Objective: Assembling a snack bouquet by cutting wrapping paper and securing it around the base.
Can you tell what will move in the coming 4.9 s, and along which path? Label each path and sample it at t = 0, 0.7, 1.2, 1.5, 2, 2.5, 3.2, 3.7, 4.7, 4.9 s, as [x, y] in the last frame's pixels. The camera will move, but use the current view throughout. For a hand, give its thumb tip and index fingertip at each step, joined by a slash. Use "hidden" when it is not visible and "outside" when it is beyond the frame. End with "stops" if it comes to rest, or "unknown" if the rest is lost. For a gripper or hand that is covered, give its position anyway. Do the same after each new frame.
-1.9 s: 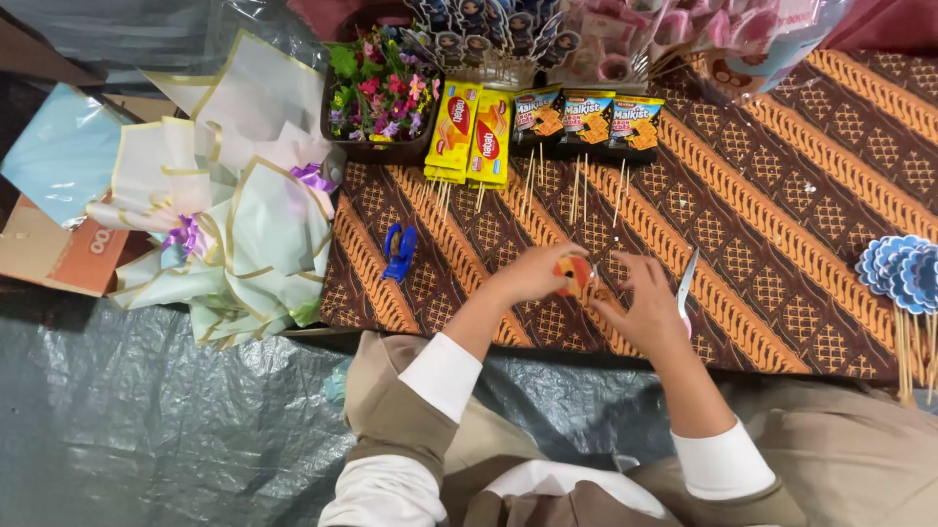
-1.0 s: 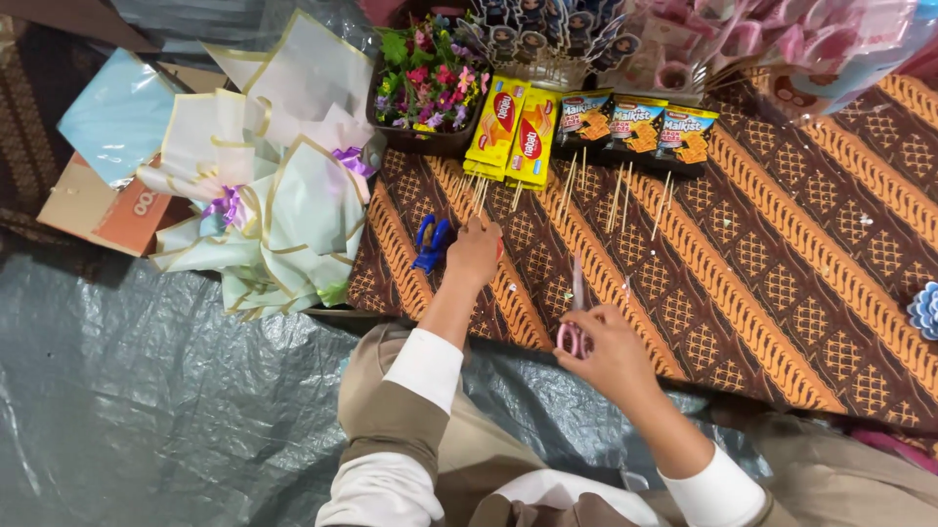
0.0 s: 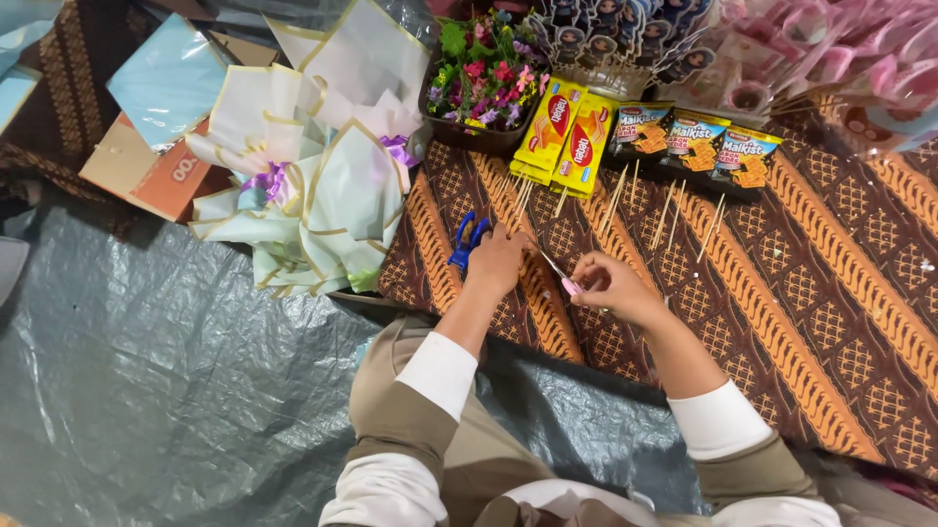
pink-handled scissors: [561, 275] [518, 215] [514, 208] [517, 206] stops
left hand: [512, 261]/[521, 242] [523, 228]/[524, 227] [514, 222]/[514, 217] [519, 219]/[519, 215] [523, 219]/[528, 222] [523, 222]/[532, 220] [521, 218]/[527, 220] [524, 217]/[523, 212] [526, 219]/[528, 214] [528, 217]/[533, 218]
right hand: [572, 301]/[578, 279] [557, 259]/[558, 228] [530, 326]/[526, 274] [539, 367]/[525, 361] [520, 379]/[508, 375] [535, 429]/[509, 393] [532, 316]/[530, 311] [512, 338]/[496, 306] [504, 366]/[482, 350] [496, 360]/[485, 314]

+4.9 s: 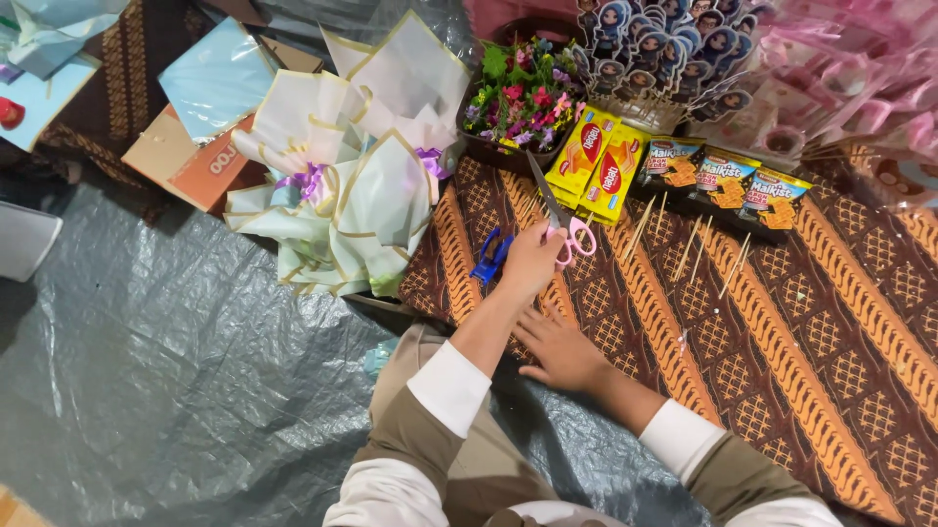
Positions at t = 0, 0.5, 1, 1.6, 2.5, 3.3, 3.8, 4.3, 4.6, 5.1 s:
pink-handled scissors: [561, 220] [563, 223] [565, 220] [575, 222] [598, 222] stops
left hand: [564, 233]/[568, 234] [564, 235]/[568, 238] [567, 234]/[572, 236] [577, 236]/[581, 241] [595, 237]/[601, 237] [592, 237]/[596, 235] [592, 238]/[596, 236] [592, 239]/[598, 236] [593, 238]/[597, 233] [598, 243]/[606, 242]
right hand: [515, 371]/[508, 325] [515, 371]/[515, 324] [539, 373]/[513, 337] [580, 410]/[555, 372] [712, 338]/[724, 319] [722, 292]/[742, 272] [769, 300]/[798, 279] [643, 447]/[624, 395] [710, 337]/[753, 307] [603, 493]/[576, 451]

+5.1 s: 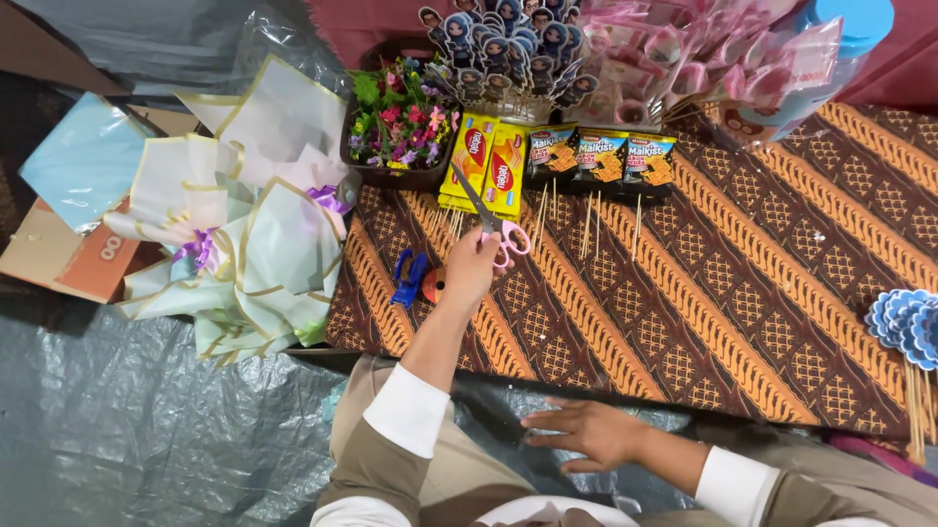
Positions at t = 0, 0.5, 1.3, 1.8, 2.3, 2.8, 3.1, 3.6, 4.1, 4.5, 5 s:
right hand: [560, 472]/[530, 440] [557, 306]/[581, 257] [549, 316]/[553, 271] [545, 302]/[542, 268] [539, 316]/[548, 274] [522, 349]/[503, 323] [506, 329]/[510, 285] [499, 342]/[481, 307] [495, 404]/[471, 388] [478, 298]/[495, 264] [486, 286]/[505, 256]

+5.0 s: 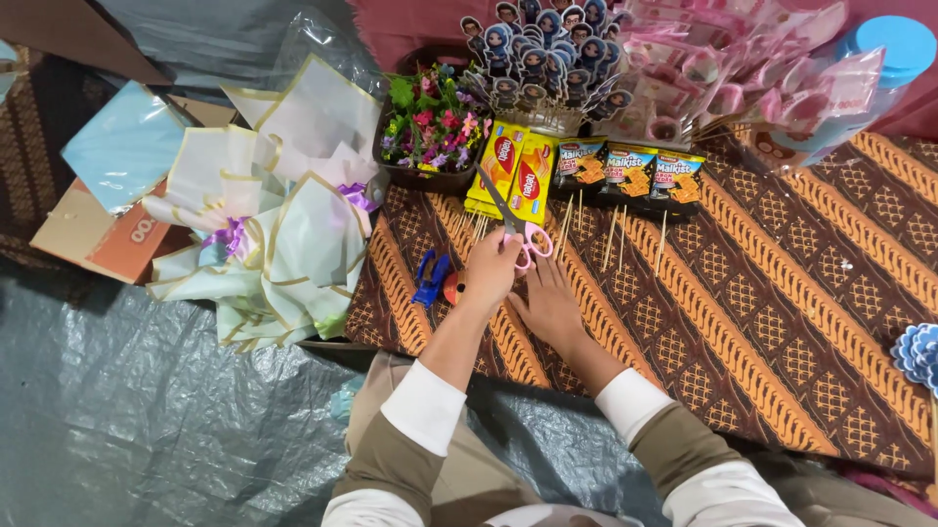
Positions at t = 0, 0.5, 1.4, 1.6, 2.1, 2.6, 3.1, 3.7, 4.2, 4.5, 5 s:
pink-handled scissors: [516, 224] [518, 223] [519, 225] [518, 227] [523, 229] [549, 238] [553, 244] [565, 306] [554, 335] stops
left hand: [518, 240]/[525, 245] [525, 241]/[527, 239] [521, 239]/[530, 244] [522, 241]/[528, 242] [525, 242]/[532, 242] [542, 251]/[546, 247] [547, 257]/[545, 253] [545, 318]/[550, 310] [528, 346]/[534, 342] [536, 350]/[535, 343] [540, 350]/[536, 344]
right hand: [508, 292]/[528, 263] [498, 320]/[504, 289] [554, 285]/[567, 263] [562, 279]/[568, 274] [535, 374]/[533, 328] [666, 394]/[658, 353] [826, 269]/[861, 242] [853, 222]/[891, 214] [806, 208]/[843, 204] [726, 202]/[739, 175] [828, 173]/[840, 178]

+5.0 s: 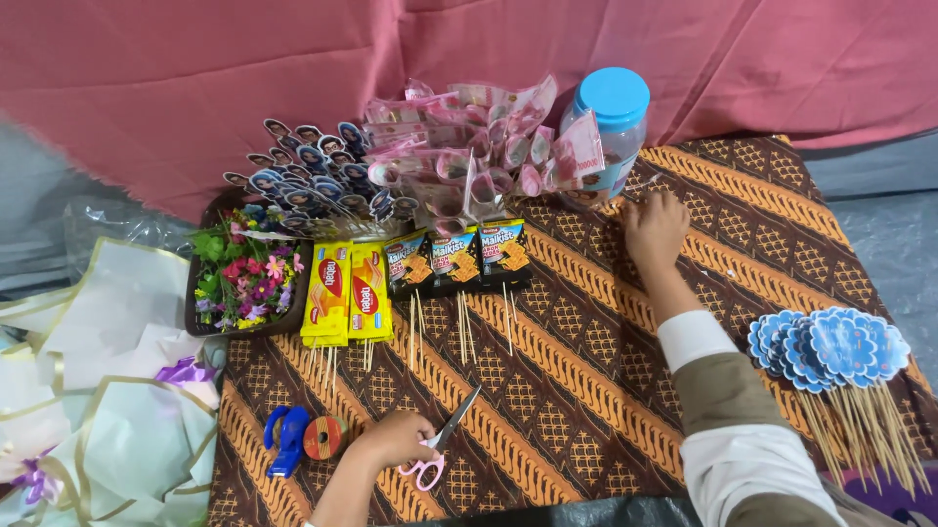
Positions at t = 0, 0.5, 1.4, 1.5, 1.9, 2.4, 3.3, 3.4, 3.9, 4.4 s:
left hand: [430, 460]/[427, 453] [434, 453]/[429, 456] [434, 444]/[425, 457] [434, 442]/[424, 454] [432, 438]/[421, 451] [433, 438]/[420, 456] [659, 335]/[670, 307] [680, 308]/[680, 278] [678, 295]/[668, 265] [667, 297]/[654, 266]
right hand: [630, 201]/[642, 202] [650, 178]/[647, 186] [598, 228]/[619, 191] [618, 213]/[639, 196] [612, 262]/[612, 229] [702, 261]/[682, 272] [690, 309]/[676, 314] [699, 275]/[690, 268] [756, 243]/[763, 221] [673, 221]/[663, 206]

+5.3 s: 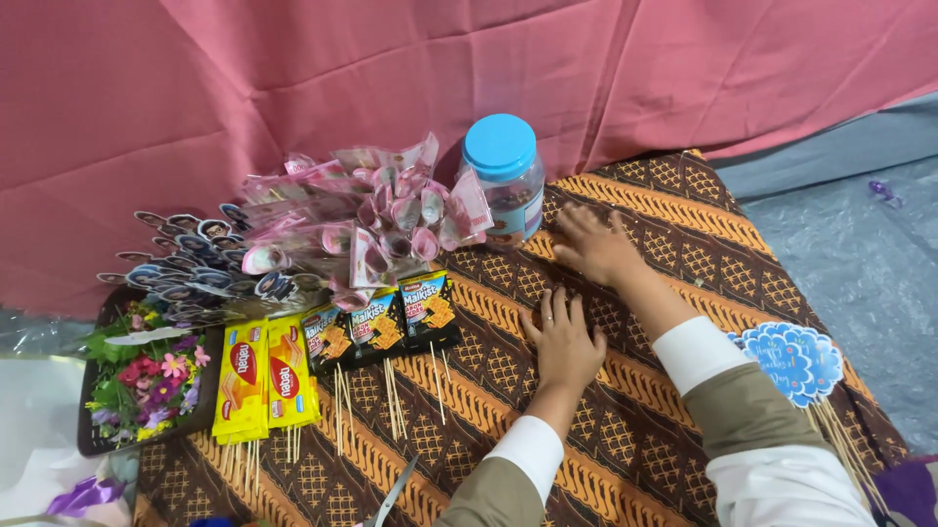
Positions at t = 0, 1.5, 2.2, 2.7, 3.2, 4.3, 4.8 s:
right hand: [548, 245]/[559, 213] [550, 223]/[543, 203] [532, 260]/[542, 222] [542, 241]/[546, 215] [608, 228]/[615, 203] [741, 209]/[746, 213] [792, 199]/[783, 193]

